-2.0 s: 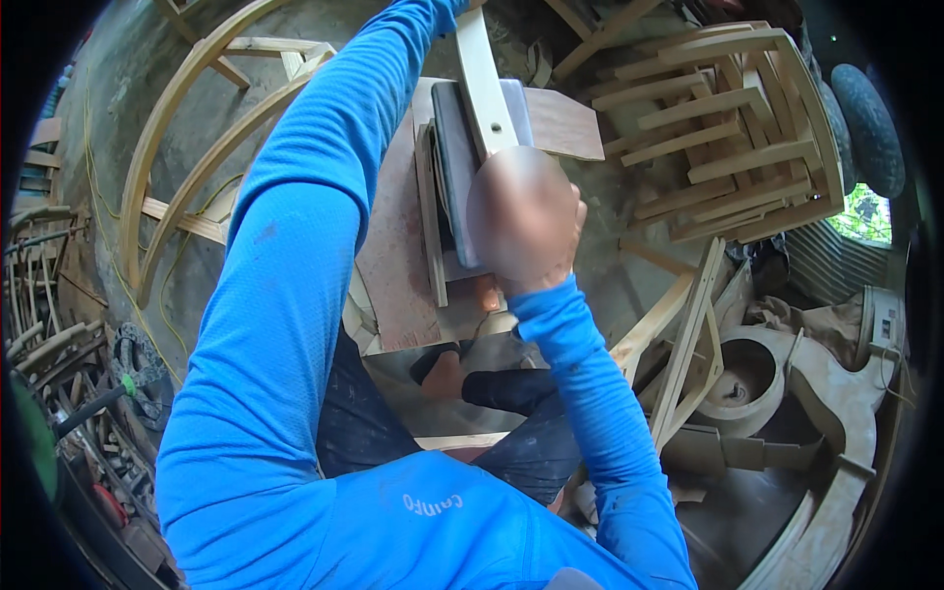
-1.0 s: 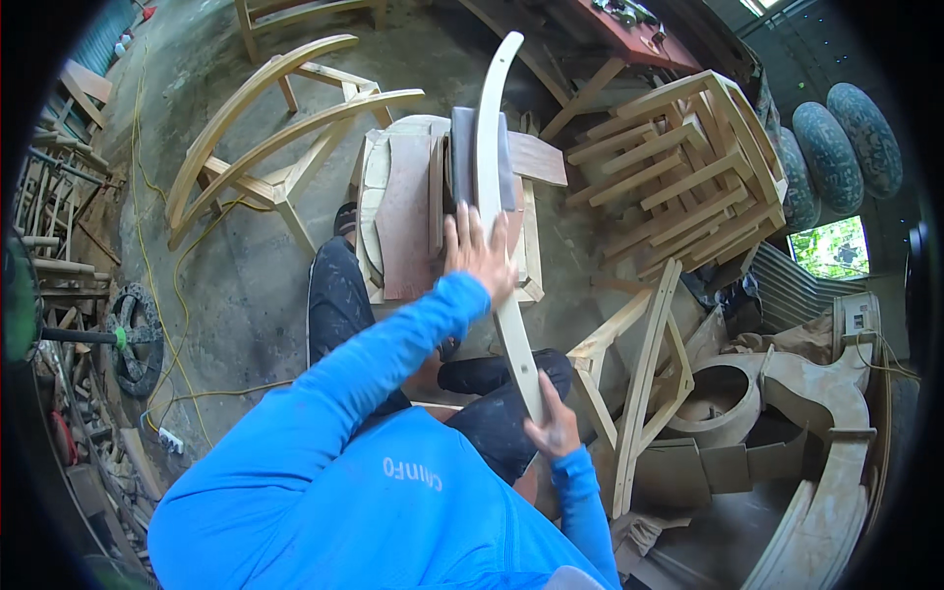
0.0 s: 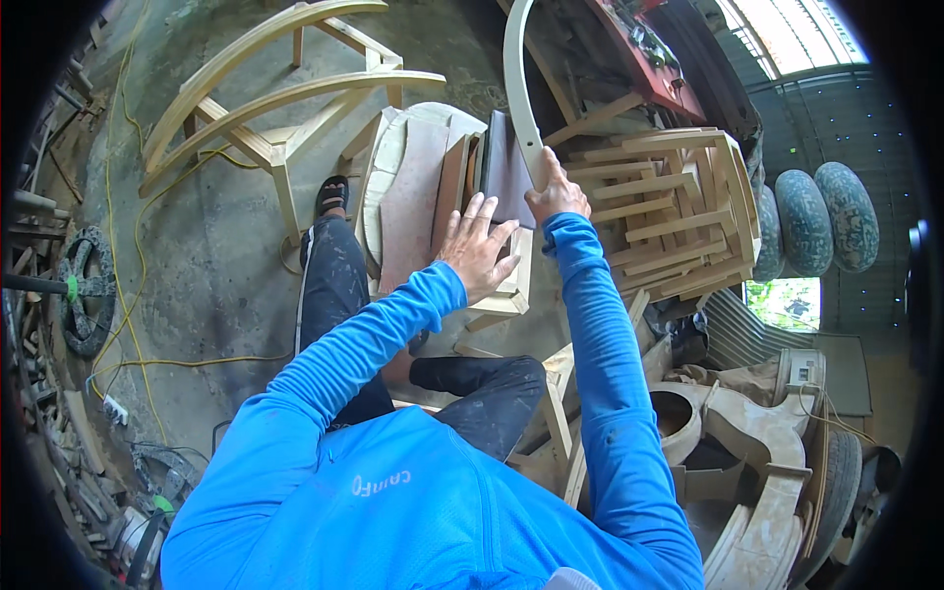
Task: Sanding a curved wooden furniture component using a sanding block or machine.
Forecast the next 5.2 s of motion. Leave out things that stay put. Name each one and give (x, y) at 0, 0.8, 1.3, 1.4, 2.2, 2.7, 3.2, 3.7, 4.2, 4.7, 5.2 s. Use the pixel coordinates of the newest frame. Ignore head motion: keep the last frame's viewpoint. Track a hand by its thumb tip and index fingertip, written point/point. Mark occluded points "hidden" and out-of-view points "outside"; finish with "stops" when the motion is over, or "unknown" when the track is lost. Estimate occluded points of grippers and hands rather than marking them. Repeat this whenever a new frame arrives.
curved wooden rail: (515, 74) (577, 386) (574, 332) (569, 297) (594, 381) (550, 192) (541, 212) (608, 432) (583, 325) (587, 331) (547, 186)
left hand: (512, 258)/(509, 218) (536, 345)/(564, 327) (533, 302)/(575, 253) (534, 276)/(568, 213) (568, 384)/(599, 341) (512, 303)/(513, 261) (494, 299)/(505, 259) (558, 357)/(587, 344) (553, 285)/(579, 286) (580, 357)/(600, 359) (512, 314)/(530, 272)
right hand: (529, 197)/(546, 150) outside/(722, 570) (650, 475)/(658, 454) (633, 405)/(639, 385) (624, 542)/(644, 532) (571, 276)/(591, 259) (548, 297)/(550, 277) (619, 571)/(640, 569) (593, 429)/(613, 403) (584, 493)/(589, 453) (540, 262)/(561, 231)

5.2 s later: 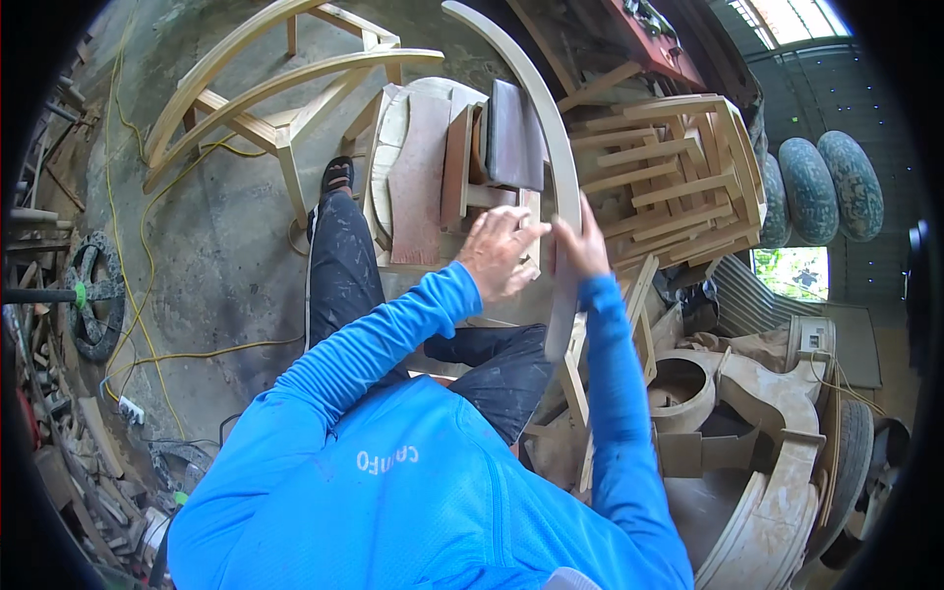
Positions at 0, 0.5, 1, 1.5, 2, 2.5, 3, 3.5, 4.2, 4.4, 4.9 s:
curved wooden rail: (559, 147) (559, 201) (583, 240) (521, 69) (536, 207) (556, 221) (513, 75) (539, 281) (663, 341) (663, 361) (667, 294)
left hand: (529, 272)/(547, 229) (537, 285)/(551, 250) (529, 308)/(535, 276) (461, 250)/(459, 222) (515, 302)/(520, 274) (500, 279)/(499, 253) (466, 246)/(463, 222) (554, 290)/(535, 278) (656, 360)/(646, 345) (595, 290)/(610, 252) (580, 178)/(600, 160)
right hand: (556, 222)/(575, 192) (553, 298)/(584, 262) (565, 403)/(603, 372) (549, 135)/(558, 107) (573, 386)/(577, 361) (579, 389)/(593, 355) (567, 181)/(560, 141) (562, 449)/(571, 422) (667, 478)/(683, 440) (669, 497)/(688, 469) (691, 453)/(714, 428)

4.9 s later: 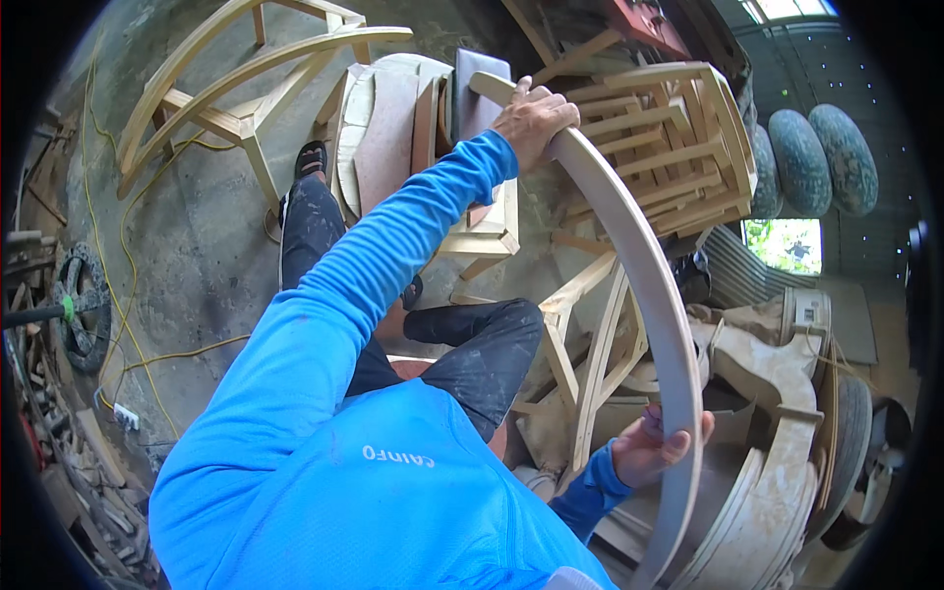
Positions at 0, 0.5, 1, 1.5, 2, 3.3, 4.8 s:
curved wooden rail: (651, 265) (703, 229) (756, 118) (635, 254) (603, 305) (674, 299) (573, 261)
left hand: (553, 147)/(572, 126) (579, 151)/(585, 125) (602, 116)/(599, 93) (559, 150)/(575, 129) (567, 262)/(577, 217) (609, 239)/(631, 226) (520, 166)/(541, 148)
right hand: (683, 438)/(708, 410) (781, 413)/(797, 370) unknown

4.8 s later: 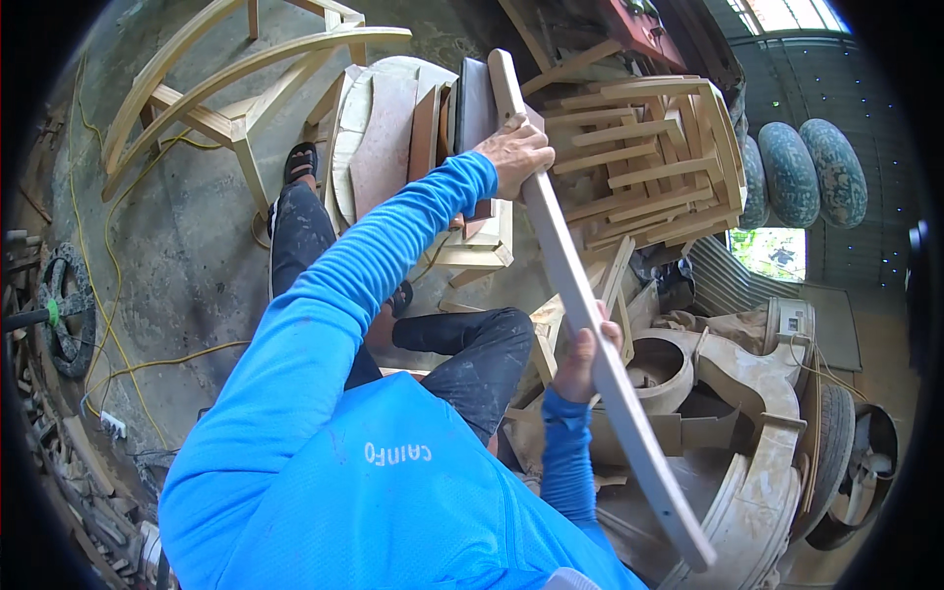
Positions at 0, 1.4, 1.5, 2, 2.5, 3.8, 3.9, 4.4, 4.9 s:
curved wooden rail: (572, 283) (715, 97) (715, 112) (698, 281) (604, 341) (523, 351) (518, 359) (515, 315) (505, 206)
left hand: (522, 182)/(545, 166) (649, 133)/(632, 105) (644, 135)/(628, 107) (594, 211)/(606, 185) (566, 217)/(547, 190) (506, 190)/(509, 144) (504, 202)/(507, 155) (502, 164)/(507, 119) (508, 72)/(514, 37)

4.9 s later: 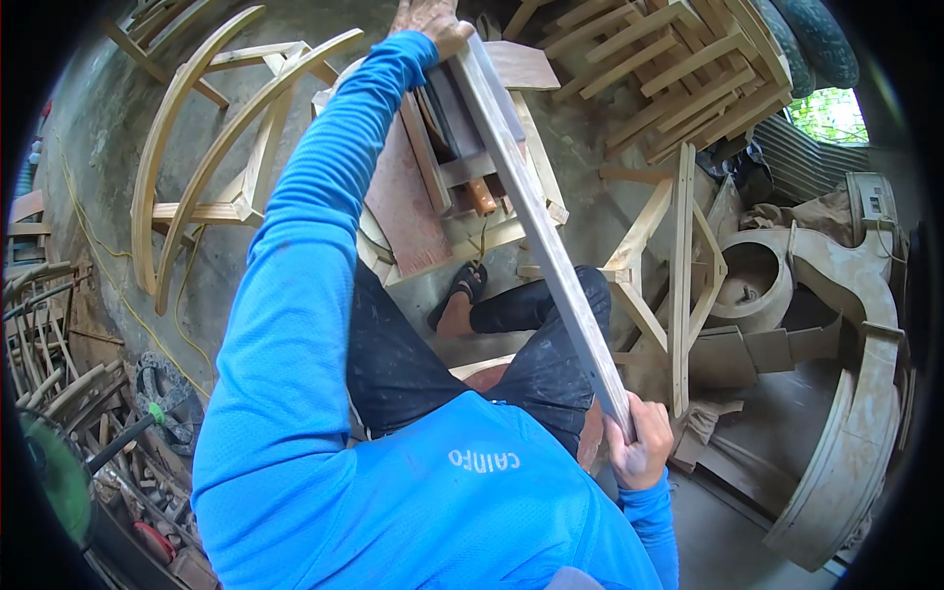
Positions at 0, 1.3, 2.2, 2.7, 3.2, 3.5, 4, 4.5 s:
curved wooden rail: (519, 184) (573, 276) (463, 74) (437, 2) (484, 105) (542, 235) (511, 167) (436, 31)
left hand: (464, 28)/outside (579, 263)/(551, 199) outside outside (468, 55)/(432, 9) (567, 247)/(528, 183) (506, 128)/(471, 72) outside
right hand: (612, 417)/(627, 394) (661, 504)/(673, 476) (520, 216)/(535, 179) (458, 80)/(477, 50) (538, 239)/(551, 202) (629, 432)/(642, 400) (583, 327)/(591, 293) (479, 129)/(496, 99)

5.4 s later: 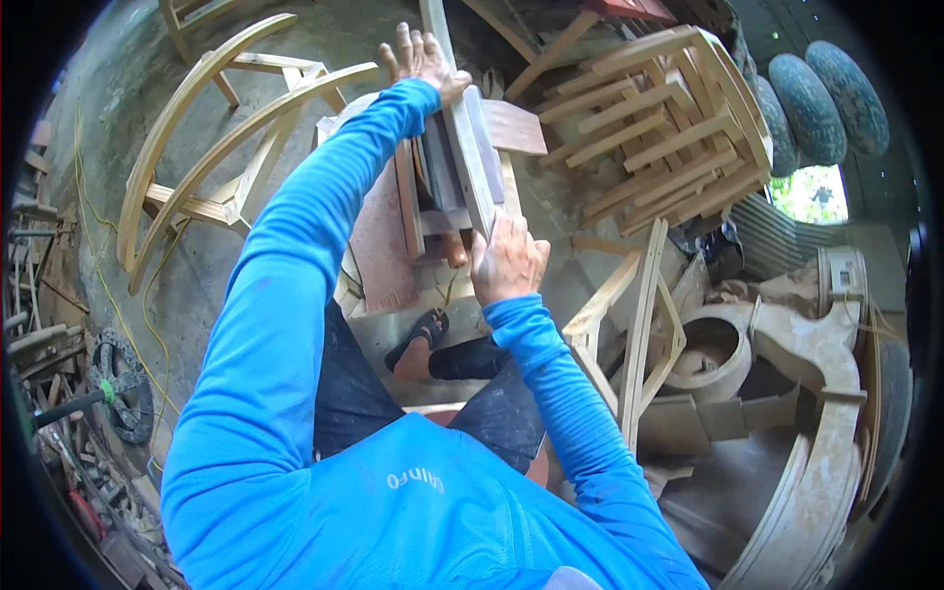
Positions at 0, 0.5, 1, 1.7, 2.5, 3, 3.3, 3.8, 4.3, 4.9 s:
curved wooden rail: (457, 103) (484, 281) (507, 315) (473, 166) (442, 55) (494, 202) (520, 273) (479, 175) (478, 155) (482, 191)
left hand: (460, 74)/(425, 29) (514, 317)/(471, 263) (519, 288)/(471, 248) (475, 106)/(448, 65) (435, 27)/(417, 11) (498, 171)/(476, 119) (538, 310)/(522, 241) (491, 190)/(481, 125) (485, 133)/(473, 73) (495, 207)/(482, 142)
right hand: (478, 239)/(501, 213) (536, 480)/(548, 459) (556, 475)/(573, 453) (504, 338)/(526, 306) (454, 124)/(475, 109) (503, 356)/(524, 321) (519, 450)/(543, 425) (472, 333)/(497, 305) (467, 288)/(495, 261) (476, 353)/(502, 323)

